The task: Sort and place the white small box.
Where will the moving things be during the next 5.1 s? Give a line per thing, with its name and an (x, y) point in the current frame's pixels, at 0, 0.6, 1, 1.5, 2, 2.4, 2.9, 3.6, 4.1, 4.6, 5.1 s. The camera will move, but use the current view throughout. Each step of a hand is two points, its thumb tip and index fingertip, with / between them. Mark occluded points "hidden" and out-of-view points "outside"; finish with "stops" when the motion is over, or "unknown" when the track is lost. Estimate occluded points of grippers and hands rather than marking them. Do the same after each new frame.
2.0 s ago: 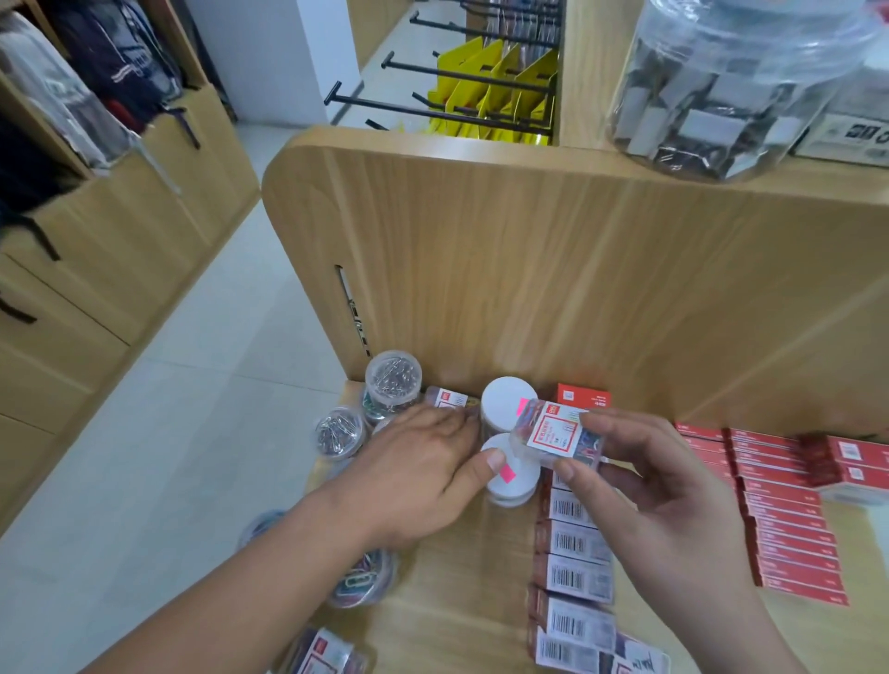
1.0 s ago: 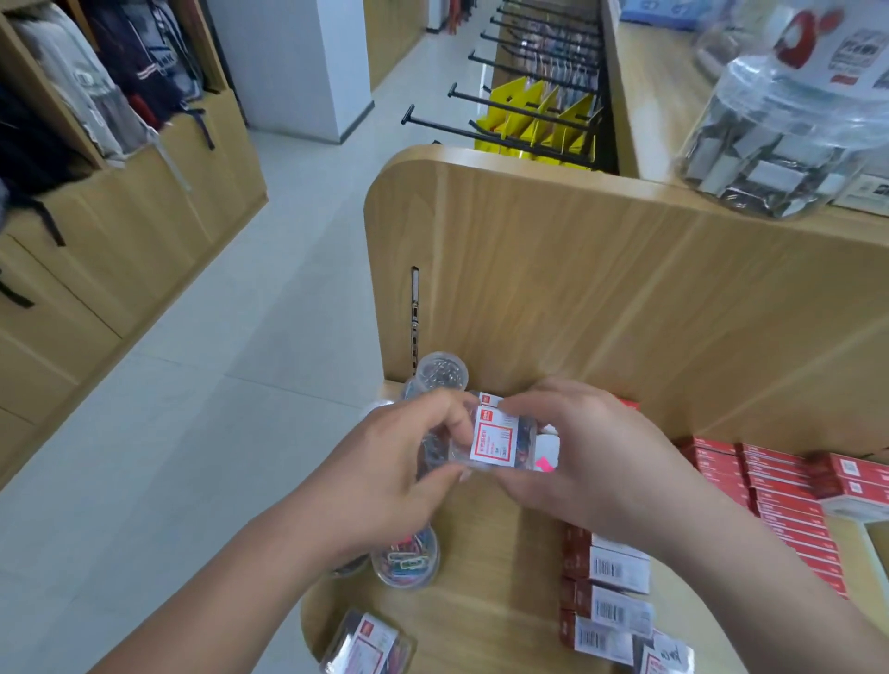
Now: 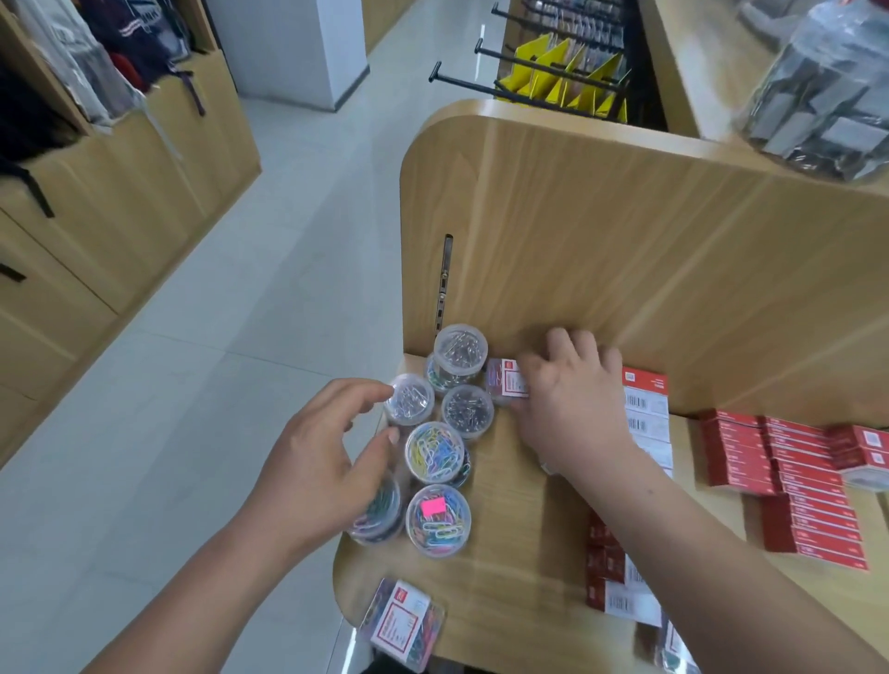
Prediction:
clear square box of coloured clips: (403, 621) (403, 621) (395, 620) (474, 653) outside outside outside outside outside outside outside
clear square clip box with handwritten tag: (675, 649) (675, 649) (675, 649) (675, 649) (670, 622) (670, 672) outside outside outside outside outside
round clear tub of blue-green clips: (375, 509) (381, 550) (386, 508) stops
left hand: (391, 432)/(396, 398) (377, 540)/(381, 511) (370, 484)/(369, 476) (327, 624)/(330, 587) outside outside outside outside/(703, 659) outside outside outside
right hand: (527, 407)/(541, 389) (443, 575)/(451, 542) outside/(415, 649) outside outside outside outside outside/(786, 659) outside outside/(778, 661) outside

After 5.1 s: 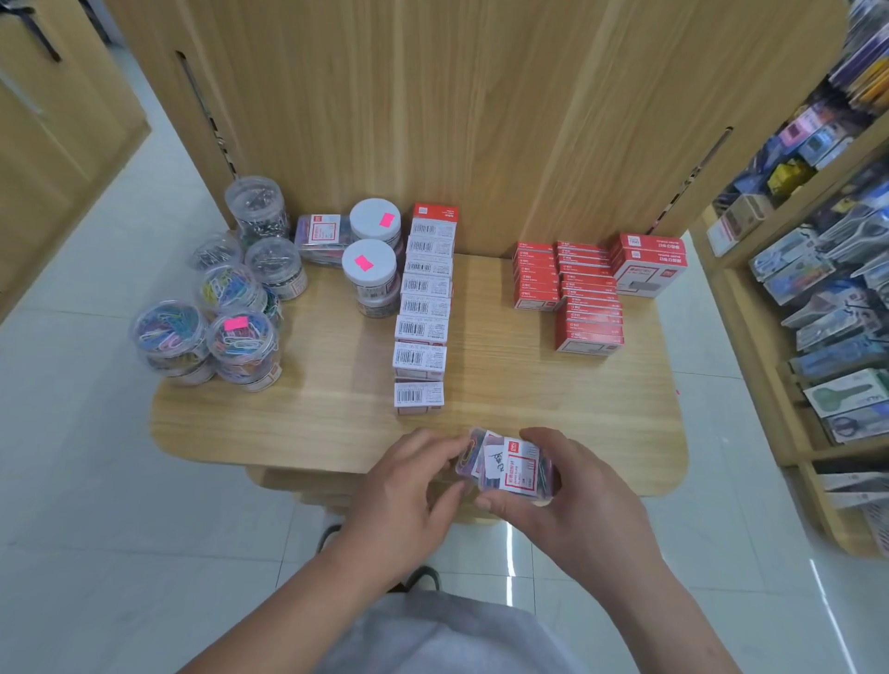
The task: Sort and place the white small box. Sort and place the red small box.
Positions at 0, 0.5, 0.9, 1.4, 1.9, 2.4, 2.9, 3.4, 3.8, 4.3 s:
clear square box of coloured clips: (474, 460) (456, 463) (438, 467) (408, 472) (265, 332) (135, 203) (216, 191) (261, 228) (278, 250) (277, 257)
clear square clip box with handwritten tag: (515, 466) (498, 463) (495, 460) (432, 435) (243, 313) (225, 227) (283, 210) (318, 238) (325, 260) (327, 262)
left hand: (461, 484)/(474, 442) (467, 494)/(475, 441) (460, 486)/(477, 436) (401, 498)/(411, 380) (211, 361)/(205, 264) (184, 266)/(201, 190) (214, 229)/(218, 162) (234, 264)/(253, 236) (242, 266)/(262, 247) (230, 239)/(269, 259)
right hand: (479, 505)/(518, 437) (460, 498)/(507, 449) (494, 495)/(503, 452) (423, 496)/(456, 461) (206, 350)/(259, 314) (190, 252)/(196, 187) (270, 236)/(273, 186) (303, 256)/(312, 217) (319, 277)/(317, 234) (314, 281)/(316, 234)

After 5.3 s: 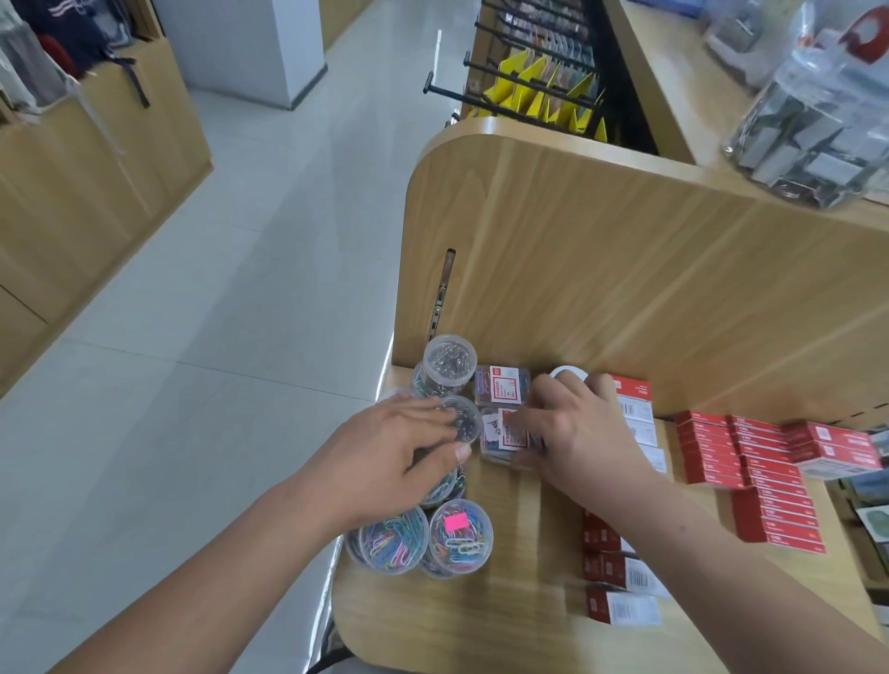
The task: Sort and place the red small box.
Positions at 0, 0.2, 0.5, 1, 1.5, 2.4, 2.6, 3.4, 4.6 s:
white-lidded jar with pink sticker: (568, 375) (568, 375) (568, 375) (561, 386) (575, 387) stops
left hand: (462, 446)/(463, 440) (478, 440)/(461, 445) (528, 464)/(505, 461) (546, 468)/(528, 458) (555, 474)/(540, 461) (478, 463)/(476, 460) (484, 440)/(482, 438) (463, 410)/(487, 406) (397, 626)/(372, 568)
right hand: (522, 469)/(523, 438) (542, 440)/(559, 404) (577, 484)/(592, 457) (557, 433)/(557, 406) (557, 458)/(571, 419) (513, 466)/(521, 416) (511, 457)/(524, 426) (501, 458)/(502, 409) (438, 601)/(465, 546)

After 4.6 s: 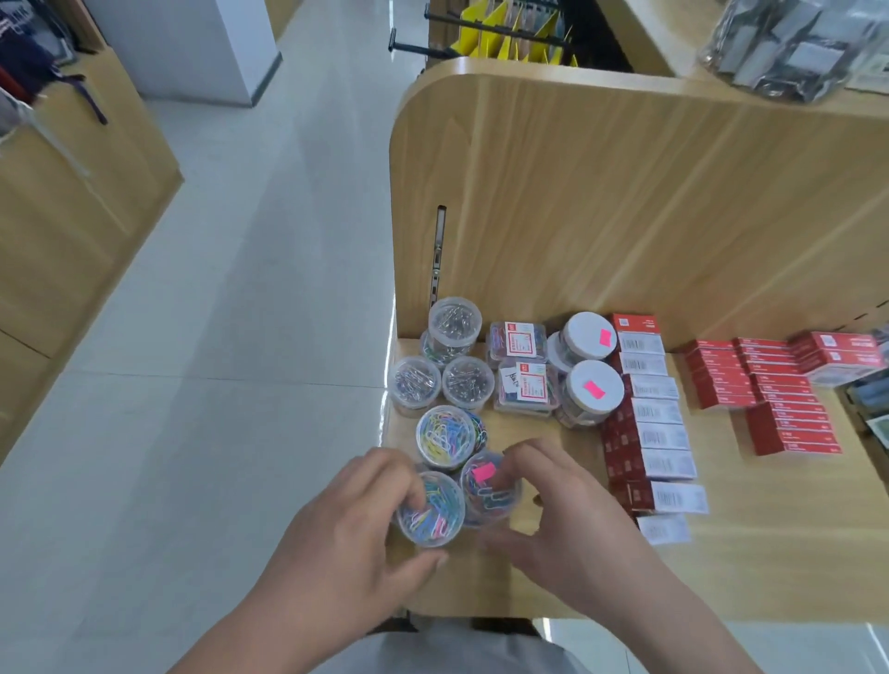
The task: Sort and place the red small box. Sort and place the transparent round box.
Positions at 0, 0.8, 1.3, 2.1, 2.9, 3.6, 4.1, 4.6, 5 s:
round clear tub of blue-green clips: (431, 509) (498, 577) (516, 562) (560, 497) stops
round clear tub of pastel clips with pink sticker: (489, 484) (547, 507) (531, 507) stops
round clear tub of silver pins: (414, 382) (414, 382) (414, 382) (414, 382) (413, 387) (422, 390) (422, 390) (410, 355) (479, 363)
left hand: (444, 568)/(413, 519) (524, 632)/(497, 606) (493, 621)/(514, 600) (395, 461)/(404, 431) (411, 400)/(406, 367) (436, 339)/(443, 345) (418, 359)/(428, 332) (417, 381)/(413, 335) (478, 391)/(465, 356)
right hand: (479, 542)/(497, 490) (539, 548)/(550, 465) (520, 621)/(546, 572) (531, 519)/(557, 467) (441, 321)/(444, 299) (494, 357)/(485, 352) (496, 359)/(492, 351) (508, 339)/(495, 333) (493, 356)/(499, 349)

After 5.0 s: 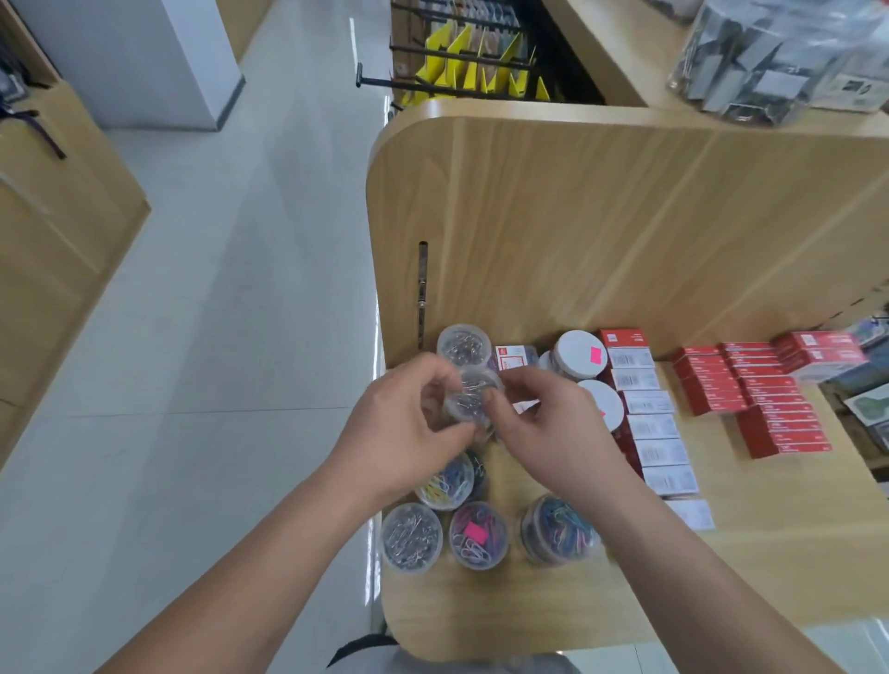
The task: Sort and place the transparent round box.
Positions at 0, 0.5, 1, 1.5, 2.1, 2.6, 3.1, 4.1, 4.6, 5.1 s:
round clear tub of silver clips: (411, 536) (411, 536) (411, 536) (411, 536) (410, 541) (412, 560) (383, 376) (404, 363) (409, 355) (409, 355)
round clear tub of yellow and blue clips: (446, 482) (441, 477) (421, 428) (395, 404) (406, 386) stops
round clear tub of multicoloured clips with pink sticker: (476, 477) (476, 477) (476, 477) (476, 477) (450, 471) (453, 471) (407, 474) (401, 451) (402, 440) (410, 432)
left hand: (474, 427)/(458, 392) (459, 516)/(455, 461) (435, 466)/(431, 414) (413, 430)/(402, 386) (405, 550)/(381, 510) (429, 598)/(401, 542) (398, 403)/(363, 358) (402, 395)/(387, 357) (366, 408)/(365, 372) (410, 458)/(407, 412)
right hand: (486, 390)/(492, 379) (498, 388)/(500, 393) (476, 414)/(492, 371) (470, 397)/(478, 378) (447, 492)/(463, 496) (442, 520)/(475, 509) (402, 508)/(422, 499) (388, 471)/(417, 449) (395, 455)/(426, 456) (450, 485)/(463, 480)

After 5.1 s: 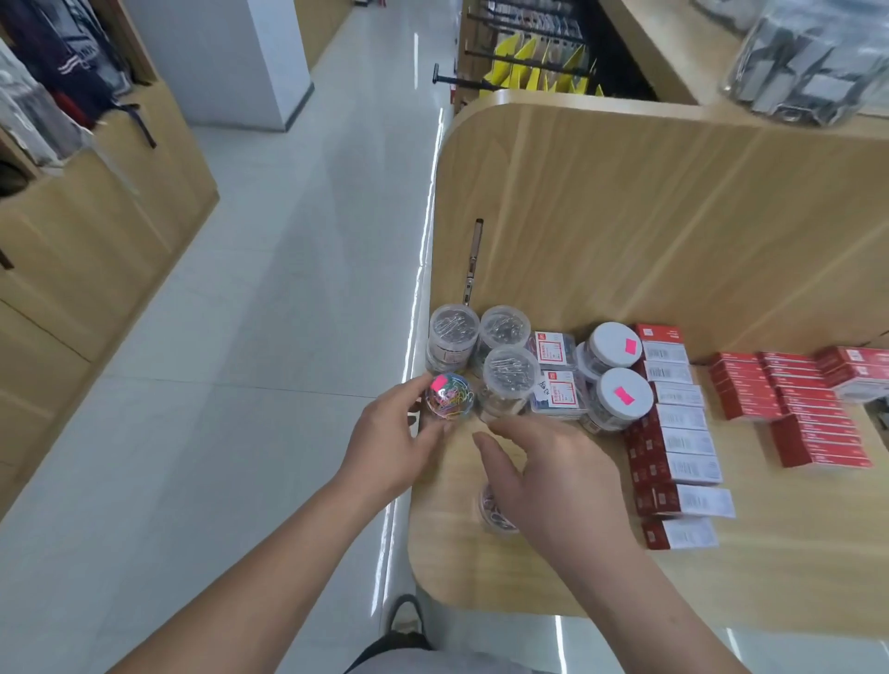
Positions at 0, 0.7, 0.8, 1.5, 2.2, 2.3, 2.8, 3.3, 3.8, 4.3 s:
round clear tub of blue-green clips: (589, 495) (582, 493) (574, 492) (471, 461) (449, 448) (447, 447) (445, 453) stops
round clear tub of pastel clips with pink sticker: hidden (565, 516) (557, 515) (537, 500) (519, 486) (511, 492) (453, 440) (447, 432) stops
round clear tub of pink-purple clips with pink sticker: (496, 510) (512, 507) (510, 508) (451, 380) stops
left hand: (446, 420)/(447, 378) (530, 541)/(507, 505) (532, 539)/(498, 505) (457, 409)/(437, 389) (459, 480)/(440, 423) (456, 480)/(440, 420) (419, 468)/(419, 412) (435, 466)/(450, 397) (434, 468)/(452, 390) (432, 479)/(407, 406)
right hand: (484, 440)/(495, 437) (568, 536)/(582, 452) (558, 534)/(576, 452) (445, 502)/(476, 438) (494, 520)/(532, 456) (486, 524)/(518, 465) (428, 470)/(459, 420) (443, 473)/(445, 427) (448, 476)/(445, 432) (474, 472)/(489, 434)

